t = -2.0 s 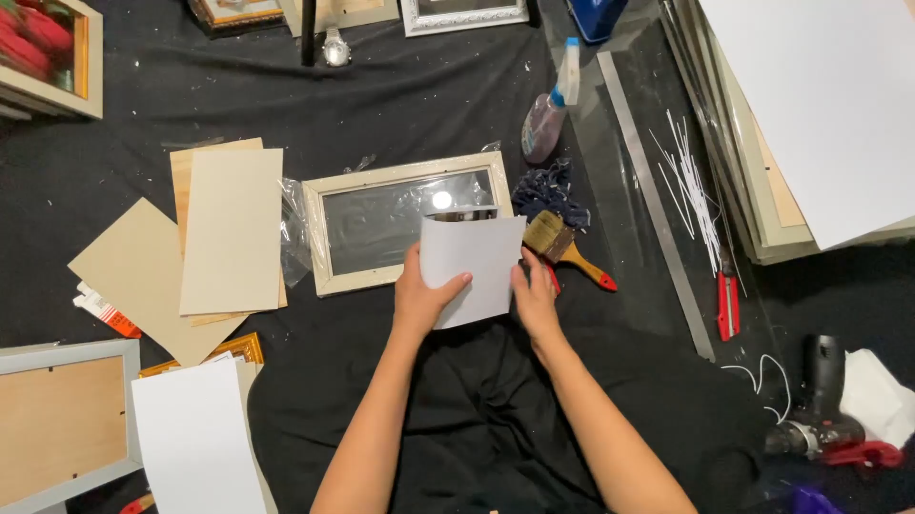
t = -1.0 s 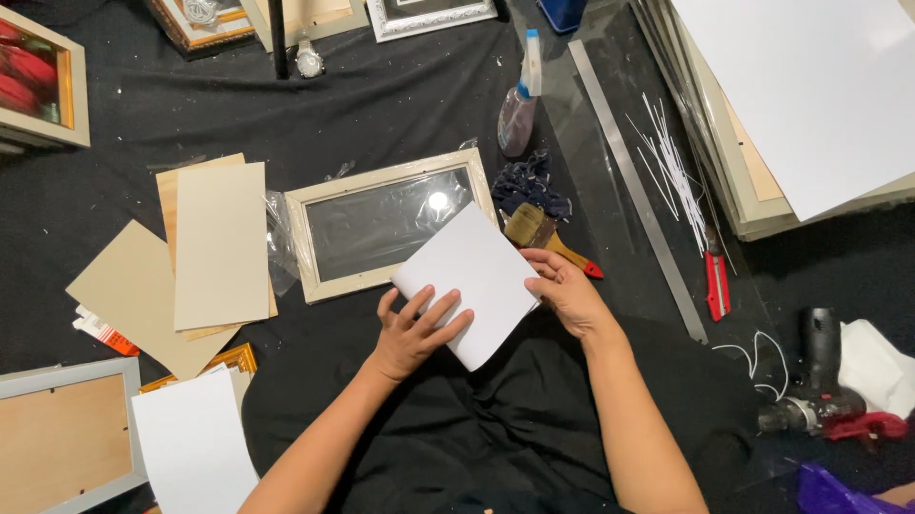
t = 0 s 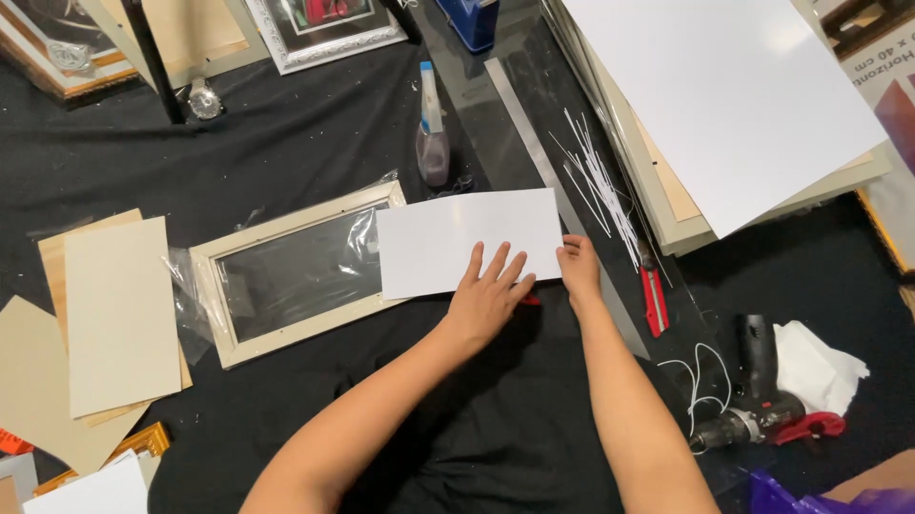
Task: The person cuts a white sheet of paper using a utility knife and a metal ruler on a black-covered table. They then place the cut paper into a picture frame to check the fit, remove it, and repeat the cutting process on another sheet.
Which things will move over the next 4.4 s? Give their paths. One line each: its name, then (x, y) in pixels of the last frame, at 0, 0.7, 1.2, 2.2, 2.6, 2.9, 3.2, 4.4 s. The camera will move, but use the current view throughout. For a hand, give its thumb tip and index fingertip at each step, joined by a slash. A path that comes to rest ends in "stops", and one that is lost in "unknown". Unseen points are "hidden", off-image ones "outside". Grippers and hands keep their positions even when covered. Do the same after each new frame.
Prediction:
long metal ruler: (568, 210) (554, 192) (545, 197) stops
left hand: (511, 310)/(530, 278) (534, 240)/(537, 203) (541, 234)/(534, 194) (535, 233)/(533, 184) stops
right hand: (558, 247)/(565, 240) (593, 259)/(600, 253) (558, 271)/(576, 257) (567, 264)/(573, 255) (561, 268)/(568, 258) (564, 264)/(570, 259) (563, 267)/(569, 255) (561, 272)/(569, 261)

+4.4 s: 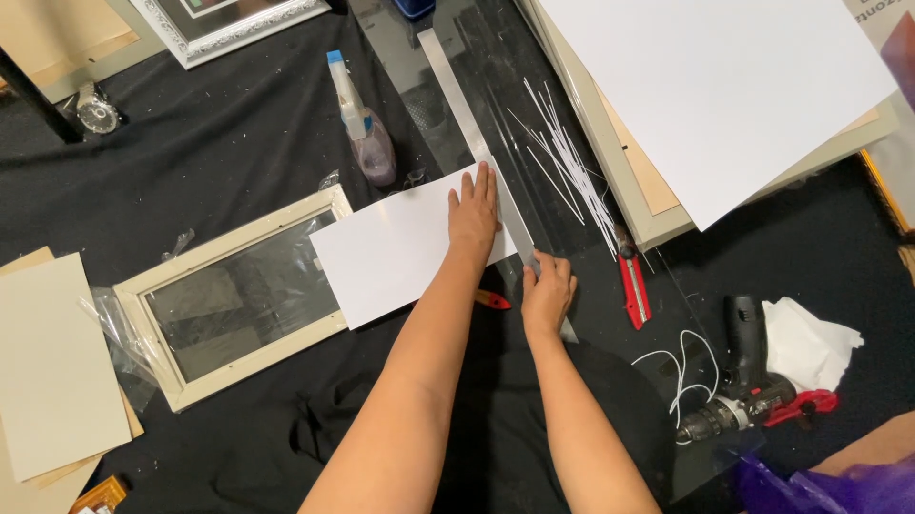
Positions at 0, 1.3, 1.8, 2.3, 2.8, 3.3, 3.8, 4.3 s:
red utility knife: (633, 286) (633, 286) (633, 286) (633, 286) (633, 286) (628, 266) (541, 219) (503, 178)
right hand: (528, 270)/(535, 258) (529, 271)/(537, 256) (529, 271)/(537, 257) (528, 271)/(537, 258) (528, 272)/(537, 258) (613, 272)/(655, 267) (538, 227)/(548, 213) (509, 190)/(513, 176)

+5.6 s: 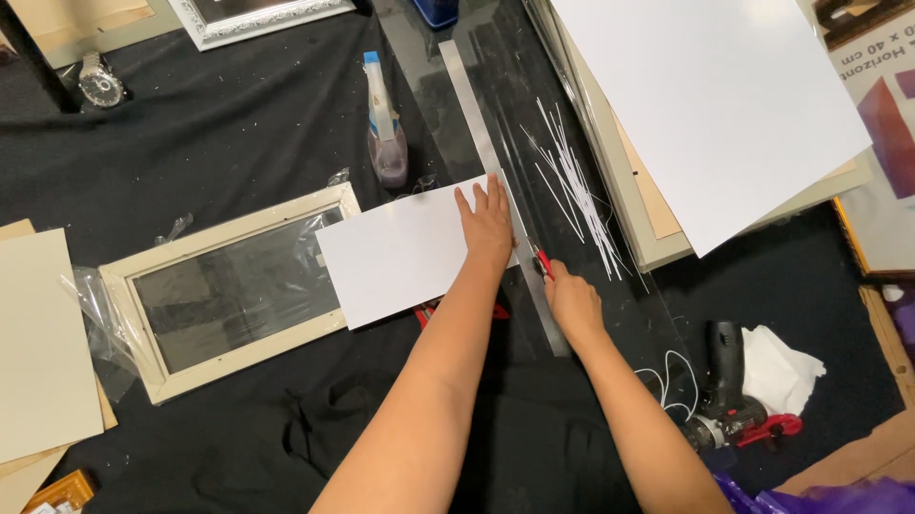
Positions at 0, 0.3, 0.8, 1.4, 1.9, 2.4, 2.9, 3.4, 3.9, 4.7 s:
red utility knife: (546, 266) (552, 285) (533, 209) (518, 195) (525, 217) (538, 249) (551, 284) (553, 287) (523, 196) (527, 220)
right hand: (547, 281)/(551, 268) (555, 302)/(558, 289) (530, 221)/(534, 215) (519, 209)/(523, 205) (529, 234)/(532, 225) (541, 268)/(545, 259) (556, 303)/(559, 294) (558, 304)/(562, 299) (521, 210)/(525, 206) (530, 237)/(534, 229)

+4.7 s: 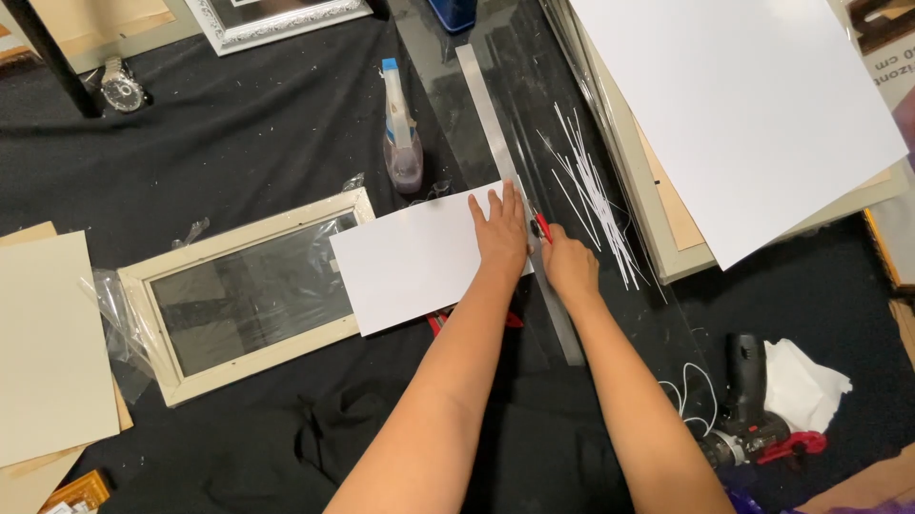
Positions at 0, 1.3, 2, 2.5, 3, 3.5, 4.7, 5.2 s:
red utility knife: (543, 227) (563, 230) (537, 211) (553, 253) (573, 298) (540, 202) (564, 282) (565, 247)
right hand: (546, 244)/(549, 235) (561, 242)/(564, 239) (539, 227)/(545, 224) (556, 269)/(561, 266) (579, 316)/(583, 312) (538, 213)/(544, 212) (565, 299)/(572, 295) (563, 263)/(569, 259)

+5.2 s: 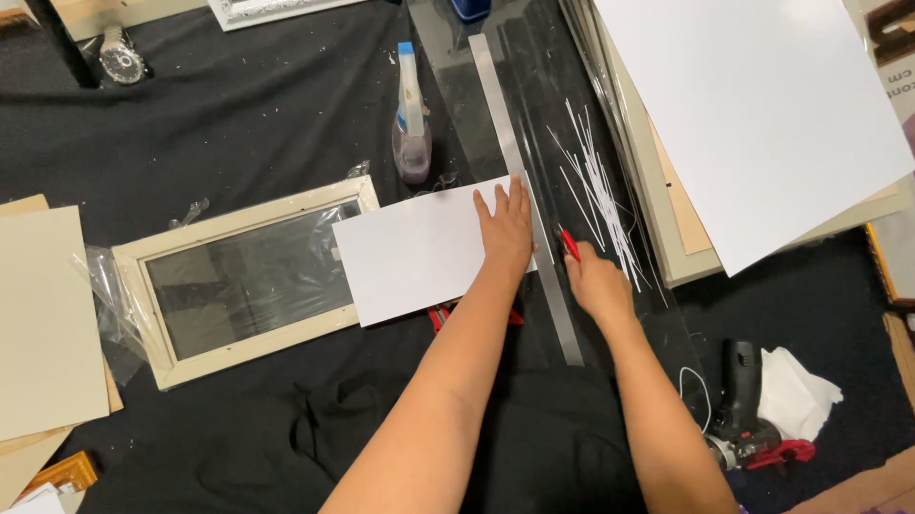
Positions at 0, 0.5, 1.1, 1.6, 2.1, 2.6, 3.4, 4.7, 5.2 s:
white sheet of photo paper: (436, 251) (436, 251) (436, 252) (437, 251) (436, 252) (435, 253) (435, 252) (463, 271) (471, 325)
long metal ruler: (529, 200) (527, 200) (528, 199) (529, 200) (525, 200) (526, 201) (528, 202) (545, 224) (545, 224)
red utility knife: (570, 246) (540, 192) (558, 252) (579, 290) (540, 193) (543, 207) (609, 264) (612, 277) (612, 277)
left hand: (532, 248)/(523, 191) (533, 247)/(522, 190) (534, 248)/(523, 191) (532, 247)/(523, 190) (533, 249)/(522, 191) (533, 249)/(522, 192) (532, 248)/(522, 191) (497, 198)/(484, 205) (362, 288)/(355, 276)
right hand: (569, 261)/(574, 258) (538, 204)/(546, 207) (558, 266)/(565, 267) (581, 306)/(589, 302) (537, 204)/(546, 207) (542, 221)/(549, 224) (604, 275)/(612, 265) (545, 269)/(543, 263) (567, 302)/(567, 299)

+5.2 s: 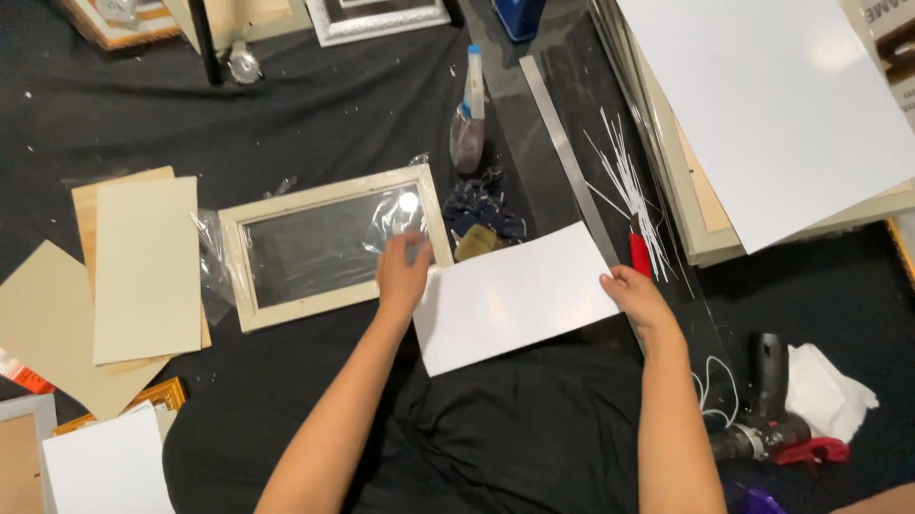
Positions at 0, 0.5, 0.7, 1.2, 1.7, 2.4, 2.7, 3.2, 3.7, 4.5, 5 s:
white sheet of photo paper: (512, 297) (478, 301) (496, 277) (401, 317) (379, 325) (350, 365) (335, 319) (338, 301) (390, 238) (357, 247) (338, 236)
left hand: (427, 244)/(419, 237) (346, 315)/(371, 312) (313, 315)/(351, 306) (283, 328)/(361, 305) (347, 347)/(350, 319) (309, 367)/(216, 301) (281, 319)/(277, 306) (247, 327)/(249, 323) (210, 321)/(201, 318) (224, 326)/(232, 323) (243, 316)/(242, 314)
right hand: (601, 278)/(601, 277) (596, 276)/(589, 265) (586, 279)/(579, 266) (452, 308)/(450, 304) (415, 320)/(418, 320) (413, 350)/(404, 341) (425, 270)/(452, 232) (407, 309)/(423, 286) (451, 248)/(460, 233) (428, 234)/(433, 220) (404, 218)/(411, 203)

